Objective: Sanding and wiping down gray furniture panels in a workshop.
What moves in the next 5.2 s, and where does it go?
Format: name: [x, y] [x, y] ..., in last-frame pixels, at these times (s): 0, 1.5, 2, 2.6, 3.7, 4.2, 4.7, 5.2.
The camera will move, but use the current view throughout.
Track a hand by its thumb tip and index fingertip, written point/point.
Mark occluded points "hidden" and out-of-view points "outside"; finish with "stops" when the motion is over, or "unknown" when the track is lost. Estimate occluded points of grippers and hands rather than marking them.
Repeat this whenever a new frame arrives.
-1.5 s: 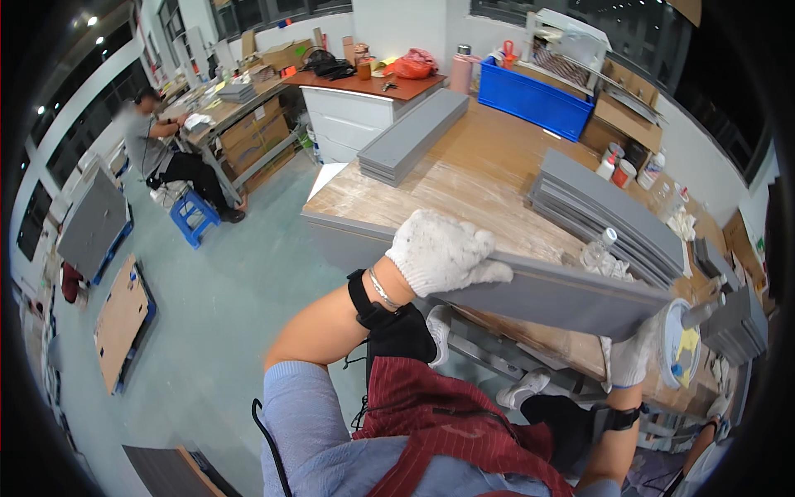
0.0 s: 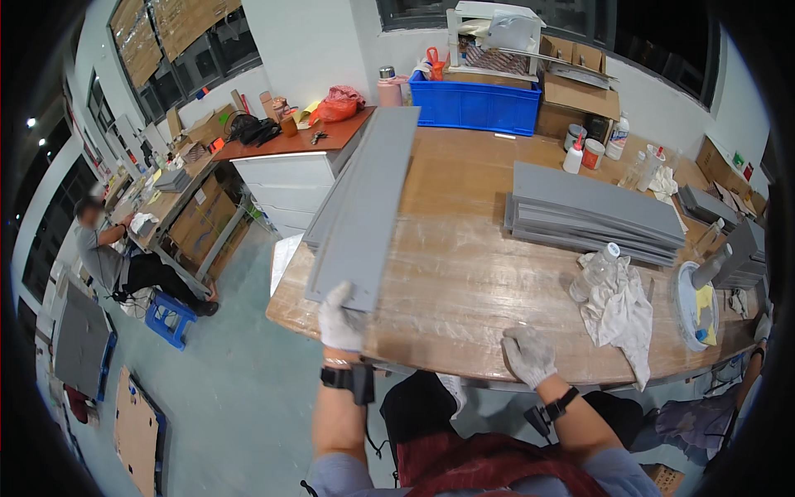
long gray panel: [370, 199] [358, 181] stops
left hand: [347, 284]/[343, 266] [337, 239]/[347, 258] [362, 252]/[360, 265] [355, 245]/[349, 255] [418, 310]/[396, 288] [410, 317]/[391, 297] [119, 348]/[83, 333] [324, 485]/[308, 482]
right hand: [506, 336]/[507, 329] [516, 341]/[516, 336] [515, 336]/[515, 333] [515, 336]/[515, 333] [520, 330]/[521, 326] [544, 324]/[543, 323] stops

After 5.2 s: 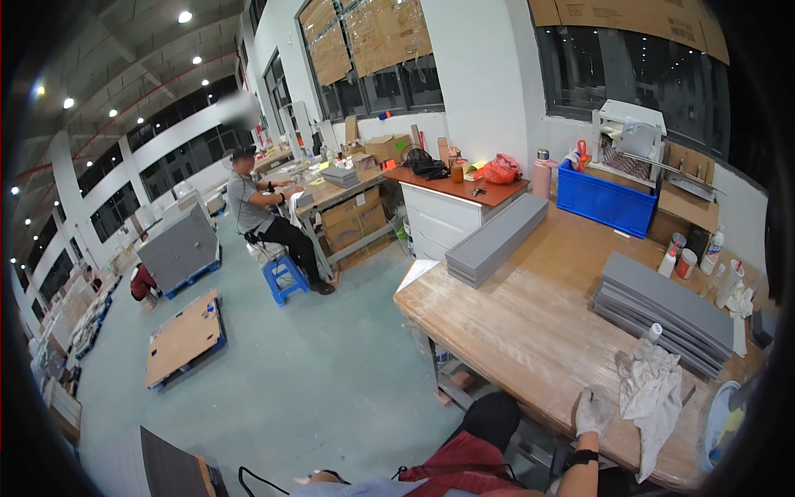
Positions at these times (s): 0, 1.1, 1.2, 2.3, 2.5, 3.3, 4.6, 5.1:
white cloth rag: [650, 391] [650, 391] [650, 391] [650, 391] [650, 391] [652, 390] [478, 259] [517, 280]
left hand: [340, 444]/[328, 437] [275, 457]/[276, 458] [275, 458]/[277, 460] [363, 450]/[351, 445] [351, 494]/[340, 491] [443, 393]/[445, 387] [460, 254]/[460, 247] [461, 252]/[461, 246]
right hand: [588, 391]/[588, 392] [585, 399]/[587, 401] [585, 399]/[587, 401] [581, 400]/[583, 401] [583, 398]/[584, 399] [640, 425]/[650, 418] [461, 262]/[466, 258] [496, 271]/[495, 273]

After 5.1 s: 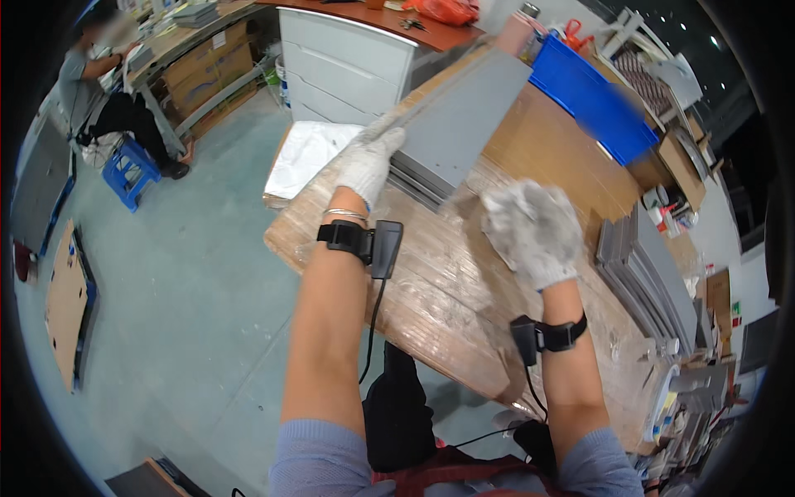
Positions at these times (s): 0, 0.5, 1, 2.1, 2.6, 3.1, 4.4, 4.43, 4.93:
white cloth rag: [524, 217] [566, 326] [616, 397] [636, 364] [636, 364] [636, 364] [562, 352] [556, 357] [587, 382]
clear plastic bottle with white cap: [648, 350] [648, 350] [648, 350] [648, 350] [648, 350] [648, 350] [543, 228] [534, 220] [564, 237]
left hand: [403, 131]/[399, 115] [371, 135]/[372, 133] [368, 254]/[347, 219] [537, 344]/[532, 311] [492, 325]/[488, 301] [496, 328]/[489, 302] [545, 249]/[535, 210] [539, 244]/[524, 204] [620, 252]/[619, 217]
right hand: [492, 195]/[486, 195] [557, 354]/[556, 345] [626, 399]/[628, 394] outside outside outside [566, 381]/[580, 353] [564, 386]/[578, 355] [593, 400]/[611, 387]

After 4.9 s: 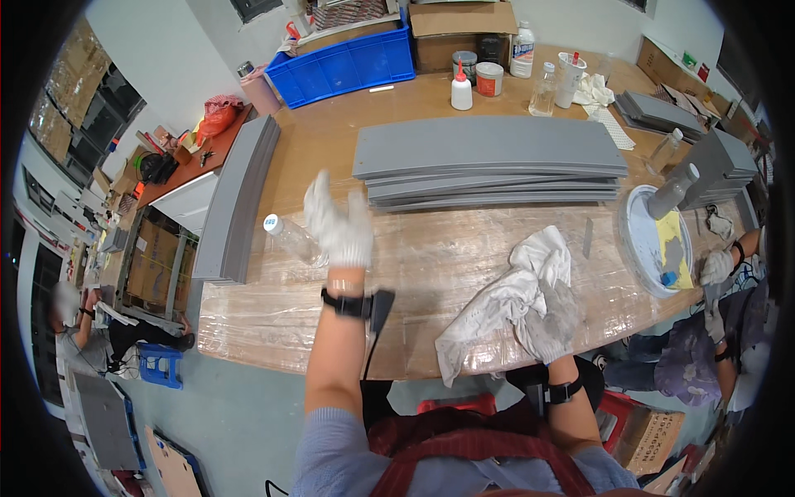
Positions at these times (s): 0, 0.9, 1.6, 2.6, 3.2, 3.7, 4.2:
long gray panel: [494, 144] [508, 164] [474, 318] [473, 336] [492, 337] [492, 335] [482, 338]
white cloth rag: [512, 296] [509, 297] [601, 363] [628, 345] [641, 349] [474, 226] [474, 226]
left hand: [356, 195]/[323, 179] [398, 215]/[397, 213] [329, 353]/[339, 339] [358, 361]/[355, 343] stops
right hand: [532, 310]/[543, 284] [528, 306]/[539, 281] [623, 365]/[630, 337] [635, 322]/[628, 318] [653, 315]/[653, 309] [592, 216]/[596, 215] [584, 229]/[588, 227]

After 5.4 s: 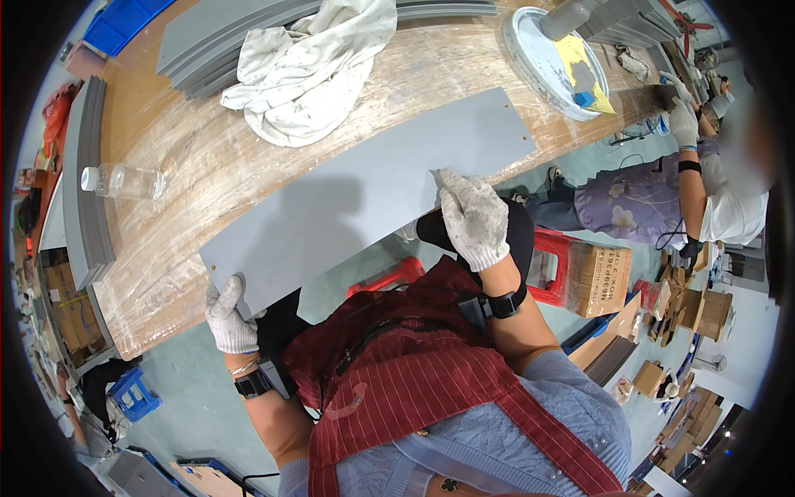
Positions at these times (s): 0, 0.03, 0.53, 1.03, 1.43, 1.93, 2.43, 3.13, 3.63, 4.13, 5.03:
long gray panel: [370, 196] [370, 196] [379, 190] [375, 191] [383, 189] [378, 186] [379, 185] [387, 181] [359, 174] [363, 181] [369, 178]
thin metal scraper blade: [437, 179] [437, 179] [556, 140] [536, 112] [402, 131] [267, 188] [238, 249] [574, 141] [535, 124] [483, 106] [522, 110]
left hand: [233, 275]/[231, 262] [234, 276]/[231, 261] [232, 278]/[226, 258] [231, 278]/[229, 262] [208, 270]/[257, 237] [206, 270]/[264, 225] [210, 268]/[263, 224] [250, 298]/[246, 258] [194, 265]/[207, 241] [220, 264]/[221, 238] [224, 268]/[220, 239]
right hand: [447, 191]/[445, 173] [446, 192]/[445, 173] [548, 141]/[550, 132] [530, 118]/[530, 113] [408, 147]/[408, 132] [285, 215]/[279, 202] [261, 250]/[249, 239] [577, 148]/[578, 143] [445, 163]/[445, 153] [480, 114]/[487, 109] [523, 119]/[524, 110]

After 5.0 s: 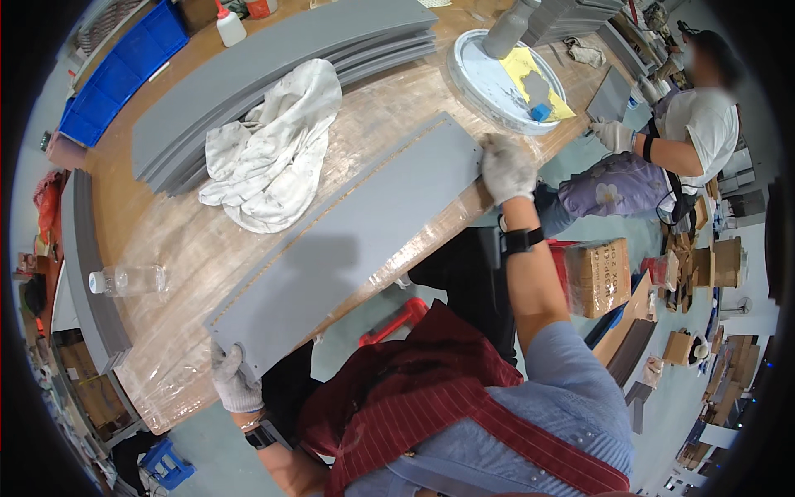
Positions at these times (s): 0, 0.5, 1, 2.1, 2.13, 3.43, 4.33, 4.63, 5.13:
long gray panel: [350, 242] [356, 242] [352, 239] [365, 220] [368, 219] [347, 237] stops
white cloth rag: [273, 149] [273, 149] [273, 149] [231, 213] [227, 239] [518, 147] [468, 140] [493, 138] [380, 195]
clear plastic bottle with white cap: [130, 281] [130, 281] [130, 281] [130, 281] [130, 281] [261, 219] [181, 230] [162, 250] [172, 236]
thin metal scraper blade: [482, 142] [359, 182] hidden [374, 123] stops
left hand: [234, 348]/[226, 321] [219, 339]/[227, 320] [195, 353]/[227, 301] [241, 337]/[228, 309] [240, 336]/[228, 309] [256, 252]/[254, 213] [201, 233]/[185, 203] [183, 246]/[156, 231] [219, 354]/[209, 343]
right hand: [484, 151]/[484, 141] [365, 199]/[363, 190] [299, 272]/[283, 258] [221, 233]/[225, 219] [226, 250]/[227, 235] [506, 158]/[522, 147] [455, 158]/[463, 145] [493, 143]/[503, 148] [374, 204]/[374, 173]

